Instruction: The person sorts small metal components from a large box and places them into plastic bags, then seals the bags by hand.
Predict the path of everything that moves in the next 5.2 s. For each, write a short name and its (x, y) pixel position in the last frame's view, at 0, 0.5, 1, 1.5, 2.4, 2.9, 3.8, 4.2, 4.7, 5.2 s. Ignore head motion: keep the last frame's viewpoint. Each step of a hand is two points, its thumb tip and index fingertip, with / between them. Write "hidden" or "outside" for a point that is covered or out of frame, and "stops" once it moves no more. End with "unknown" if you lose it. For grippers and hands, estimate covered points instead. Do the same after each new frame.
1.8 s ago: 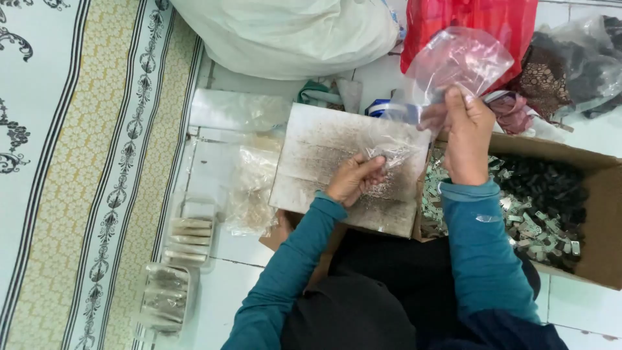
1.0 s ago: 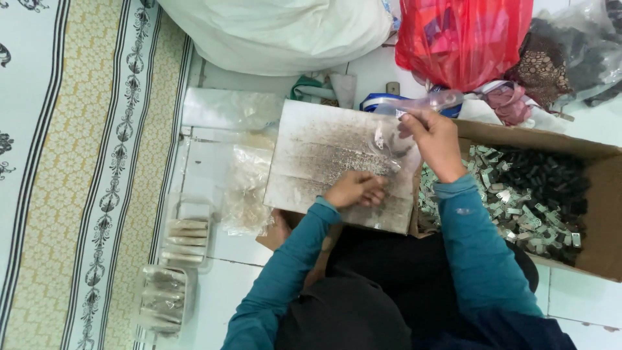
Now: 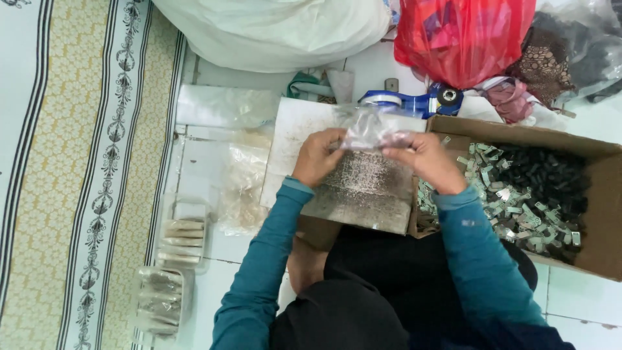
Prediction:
clear plastic bag of metal parts: (369, 131) (361, 153) (360, 151) (361, 152) (360, 152) (361, 153) (361, 148) (365, 144) stops
left hand: (350, 148)/(351, 144) (351, 183)/(351, 179) (355, 179)/(351, 156) (354, 180)/(351, 178) (342, 159)/(349, 155) (352, 175)/(351, 161) (353, 159)/(352, 155) (350, 151)/(359, 149) stops
right hand: (388, 153)/(383, 147) (375, 175)/(367, 171) (374, 160)/(371, 154) (365, 183)/(371, 168) (374, 160)/(374, 156) (373, 169)/(374, 161) (373, 158)/(374, 157) (385, 137)/(382, 135) (421, 102)/(424, 99) (427, 101)/(426, 83)

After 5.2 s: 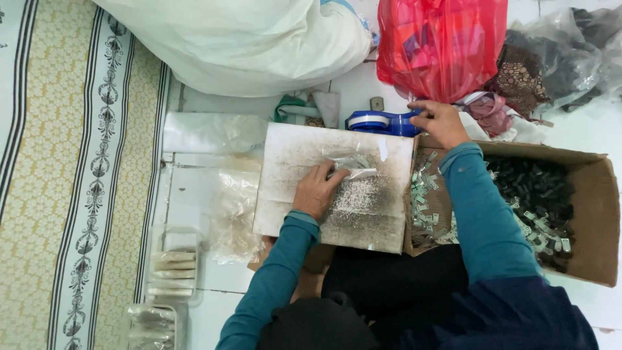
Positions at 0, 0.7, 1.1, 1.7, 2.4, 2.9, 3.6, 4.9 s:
clear plastic bag of metal parts: (352, 168) (351, 168) (352, 170) (339, 170) (352, 171) (325, 198) (180, 251) (169, 252)
left hand: (338, 175)/(345, 173) (339, 175)/(345, 172) (338, 177)/(344, 173) (338, 179)/(341, 176) (345, 182)/(344, 172) (316, 204)/(314, 198) (162, 254)/(162, 248) (337, 112)/(329, 118)
right hand: (411, 122)/(409, 105) (428, 117)/(435, 101) (430, 108)/(436, 87) (354, 176)/(331, 142) (358, 167)/(360, 120) (333, 205)/(331, 199) (181, 254)/(176, 247) (390, 162)/(383, 152)

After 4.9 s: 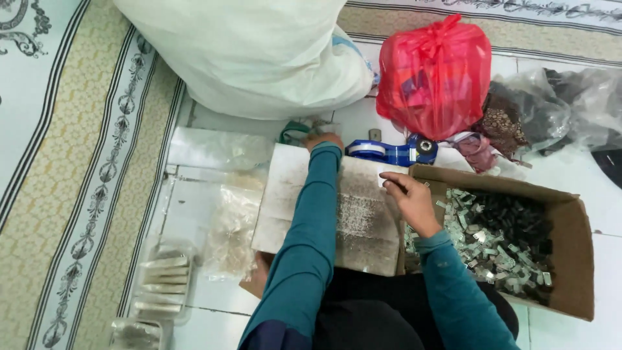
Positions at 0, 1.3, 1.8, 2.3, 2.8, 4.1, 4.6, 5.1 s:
small patterned cloth rag: hidden (374, 169) (340, 110) (343, 118) (346, 123) stops
left hand: (339, 137)/(330, 142) (393, 192)/(384, 176) (343, 120)/(339, 108) (386, 135)/(393, 117) (403, 214)/(403, 201) (411, 210)/(413, 198) (402, 210)/(406, 198) (410, 199)/(415, 185)
right hand: (387, 184)/(382, 174) (379, 189)/(373, 180) (403, 191)/(381, 169) (454, 206)/(449, 196) (418, 230)/(421, 233) (417, 221)/(416, 219) (411, 247)/(414, 247) (425, 210)/(427, 204)

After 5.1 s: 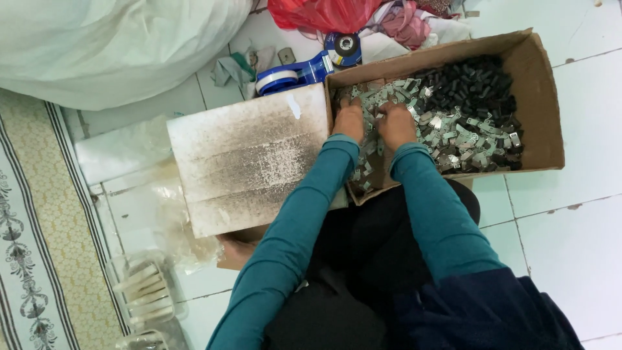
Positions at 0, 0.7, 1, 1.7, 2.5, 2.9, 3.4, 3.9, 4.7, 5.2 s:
flat silver metal piece: hidden (354, 122) (299, 165) (295, 162) hidden hidden hidden hidden hidden hidden
flat silver metal piece: hidden hidden hidden hidden (339, 120) (301, 140) (289, 159) (289, 159) hidden hidden
flat silver metal piece: hidden hidden hidden hidden hidden hidden hidden (374, 109) (283, 159) hidden
left hand: (355, 117)/(356, 99) (350, 114)/(360, 106) (286, 152)/(294, 134) (359, 116)/(359, 110) (327, 128)/(334, 118) (289, 148)/(290, 136) (362, 116)/(360, 101) (362, 113)/(362, 104) (276, 153)/(280, 150) (353, 98)/(361, 96)
right hand: (380, 120)/(381, 112) (352, 129)/(352, 125) (298, 166)/(296, 158) (373, 104)/(368, 91) (340, 133)/(338, 124) (312, 155)/(303, 145) (370, 110)/(366, 101) (377, 107)/(377, 105) (295, 162)/(289, 154) (378, 100)/(375, 90)

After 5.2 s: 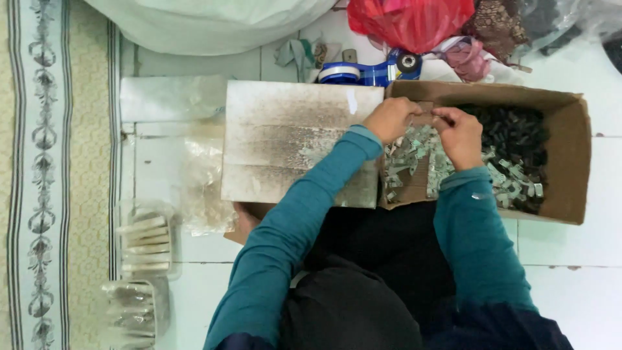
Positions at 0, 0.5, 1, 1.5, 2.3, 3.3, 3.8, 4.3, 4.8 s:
flat silver metal piece: hidden hidden (420, 129) (421, 129) (340, 151) hidden hidden hidden hidden
flat silver metal piece: hidden hidden hidden hidden hidden (408, 130) (350, 143) (301, 152) (301, 152)
left hand: (412, 111)/(420, 112) (397, 142)/(395, 139) (403, 128)/(410, 122) (419, 130)/(417, 131) (342, 126)/(344, 119) (397, 130)/(399, 128) (347, 155)/(345, 151) (393, 135)/(399, 131) (393, 141)/(392, 140)
right hand: (434, 120)/(434, 109) (410, 144)/(407, 134) (421, 139)/(426, 139) (427, 123)/(426, 122) (400, 115)/(395, 108) (410, 133)/(412, 127) (352, 142)/(351, 135) (421, 117)/(422, 109) (410, 142)/(404, 134)

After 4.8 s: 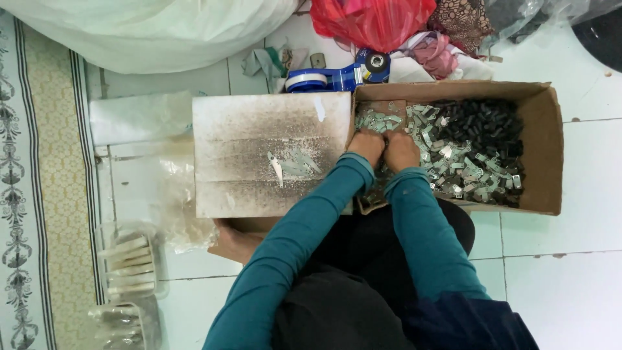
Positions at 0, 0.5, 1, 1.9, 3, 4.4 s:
flat silver metal piece: hidden (388, 125) (349, 145) (302, 162) hidden hidden
flat silver metal piece: hidden hidden hidden hidden (337, 136) (297, 168)
left hand: (372, 145)/(371, 143) (374, 134)/(375, 139) (356, 164)/(348, 138) (375, 148)/(376, 145) (333, 140)/(332, 123) (374, 145)/(373, 145)
right hand: (387, 145)/(382, 136) (395, 127)/(394, 122) (347, 139)/(349, 127) (389, 147)/(392, 142) (338, 144)/(338, 134) (386, 143)/(387, 139)

